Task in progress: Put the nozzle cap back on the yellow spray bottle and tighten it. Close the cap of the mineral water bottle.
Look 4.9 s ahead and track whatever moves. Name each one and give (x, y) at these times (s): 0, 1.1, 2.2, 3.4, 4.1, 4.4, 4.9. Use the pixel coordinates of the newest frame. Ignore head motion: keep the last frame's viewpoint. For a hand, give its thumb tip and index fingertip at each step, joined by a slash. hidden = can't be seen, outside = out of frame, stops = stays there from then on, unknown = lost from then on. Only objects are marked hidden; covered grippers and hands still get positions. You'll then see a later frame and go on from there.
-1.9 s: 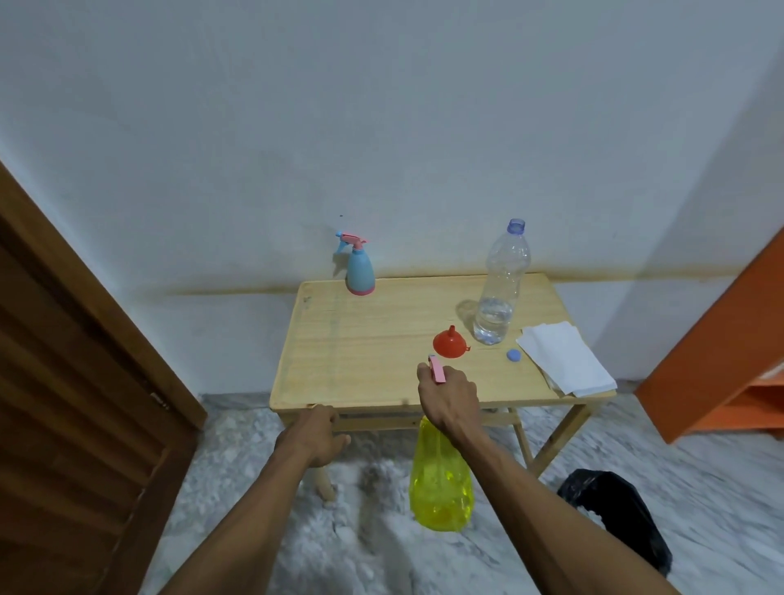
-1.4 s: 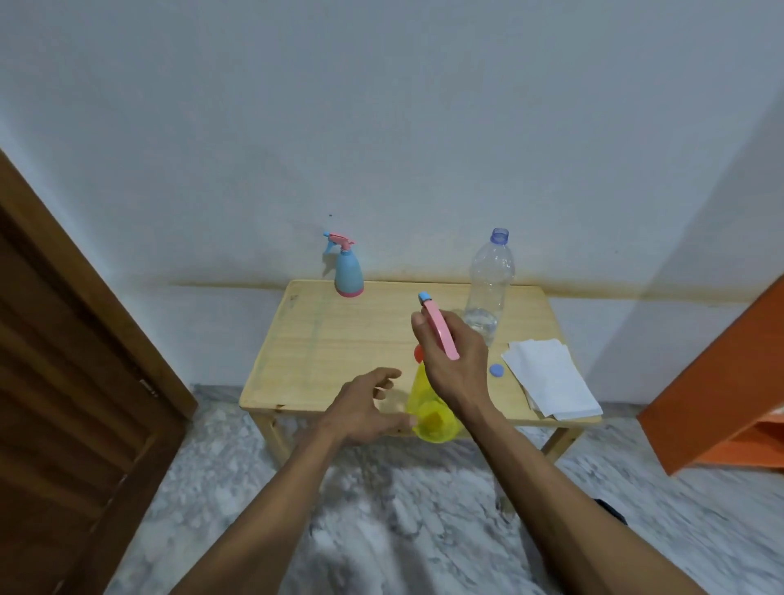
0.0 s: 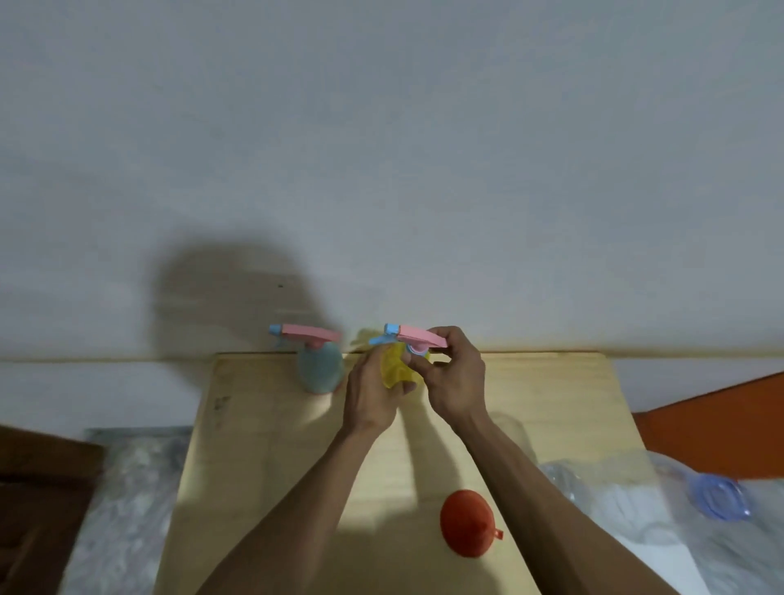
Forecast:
red funnel: (468, 523) (489, 544) outside stops
clear plastic water bottle: (637, 497) (637, 497) (628, 515) (622, 521) (630, 528) (624, 522) (662, 554)
blue bottle cap: (574, 556) (574, 556) (697, 495) (710, 479) (709, 479) (704, 475) (709, 497)
left hand: (409, 389)/(400, 351) (452, 496)/(429, 452) (676, 538)/(639, 460) (680, 539)/(625, 451) (680, 538)/(646, 460) (679, 537)/(627, 447) (513, 540)/(487, 470)
right hand: (408, 357)/(424, 342) (518, 556)/(523, 552) (715, 511)/(706, 483) (722, 512)/(702, 473) (710, 508)/(706, 472) (712, 502)/(691, 460) (660, 569)/(726, 467)

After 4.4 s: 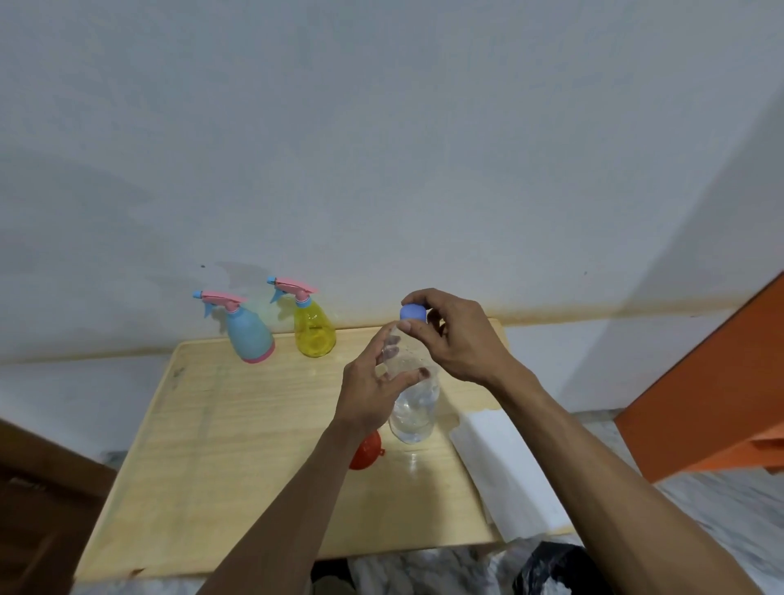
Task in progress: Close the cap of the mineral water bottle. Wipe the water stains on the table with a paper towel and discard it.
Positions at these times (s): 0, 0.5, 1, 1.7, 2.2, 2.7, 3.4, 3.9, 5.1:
red funnel: (365, 451) (365, 451) (362, 439) (341, 423) (374, 350) (388, 340) (383, 347) stops
clear plastic water bottle: (414, 383) (408, 380) (415, 377) (418, 367) (431, 288) (435, 280) stops
blue bottle cap: (413, 313) (412, 323) (419, 322) (432, 299) (443, 227) (444, 224) (438, 225) stops
left hand: (426, 371)/(396, 320) (354, 420)/(340, 374) (363, 445)/(357, 430) (339, 424)/(334, 409) (370, 350)/(367, 339) (386, 338)/(383, 328) (387, 341)/(375, 329) (395, 404)/(392, 381) (497, 452)/(495, 444)
right hand: (401, 319)/(405, 305) (388, 375)/(408, 296) (402, 374)/(421, 306) (400, 344)/(433, 288) (420, 269)/(450, 219) (424, 263)/(451, 218) (416, 272)/(456, 222) (503, 393)/(515, 378) (524, 481)/(531, 480)

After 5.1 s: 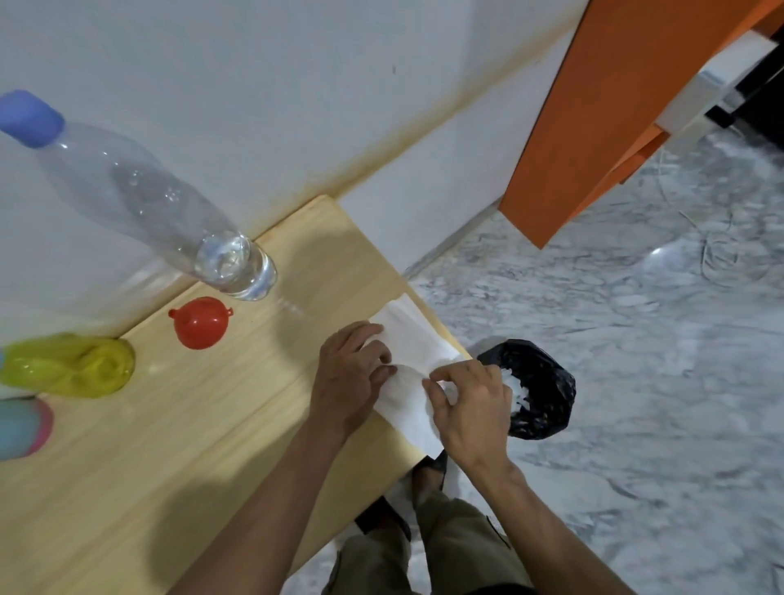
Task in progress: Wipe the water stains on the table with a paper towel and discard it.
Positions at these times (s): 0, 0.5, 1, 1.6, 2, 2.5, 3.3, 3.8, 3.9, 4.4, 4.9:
white paper towel: (414, 368) (360, 378) (276, 399) (296, 388) (295, 385) (250, 398) (159, 435) (74, 503) (69, 516) (111, 520) (175, 490)
left hand: (388, 370)/(381, 366) (334, 364)/(329, 358) (221, 385)/(202, 347) (259, 395)/(261, 361) (252, 400)/(260, 361) (196, 418)/(207, 376) (95, 472)/(100, 437) outside/(4, 527) outside (67, 583)/(44, 567) (150, 546)/(127, 534)
right hand: (427, 386)/(433, 382) (398, 366)/(401, 359) (309, 390)/(293, 383) (293, 399)/(297, 375) (276, 411)/(296, 375) (215, 433)/(243, 393) (119, 476)/(130, 434) (49, 540)/(37, 504) (50, 547)/(31, 517) (93, 534)/(63, 527) (162, 504)/(138, 497)

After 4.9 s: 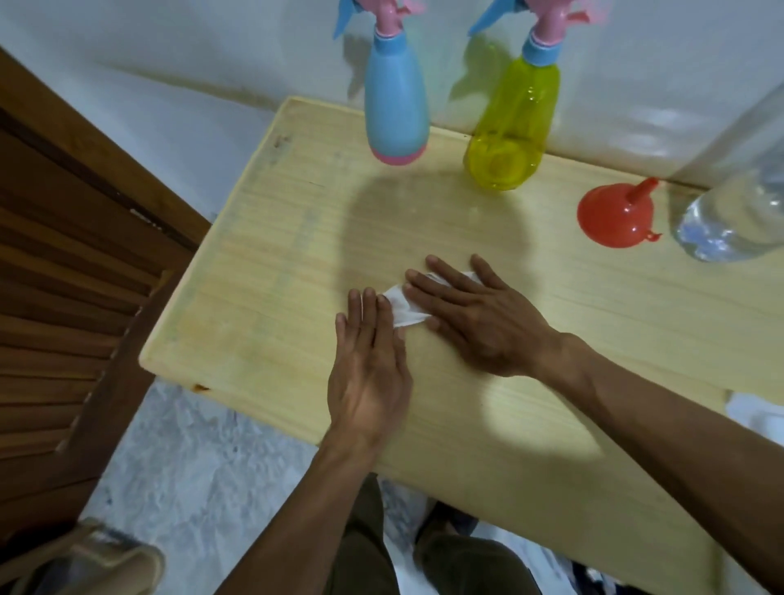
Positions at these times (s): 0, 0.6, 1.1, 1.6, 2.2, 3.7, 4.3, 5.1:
white paper towel: (405, 305) (554, 378) (559, 414) (431, 372) (279, 324) (578, 521) outside outside
left hand: (390, 333)/(376, 300) (542, 407)/(523, 365) (531, 412)/(536, 378) (404, 363)/(418, 339) (245, 335)/(260, 311) (565, 555)/(551, 503) outside outside
right hand: (434, 317)/(411, 285) (591, 401)/(569, 355) (573, 456)/(589, 410) (428, 406)/(463, 373) (282, 357)/(303, 320) (621, 577)/(598, 501) outside outside

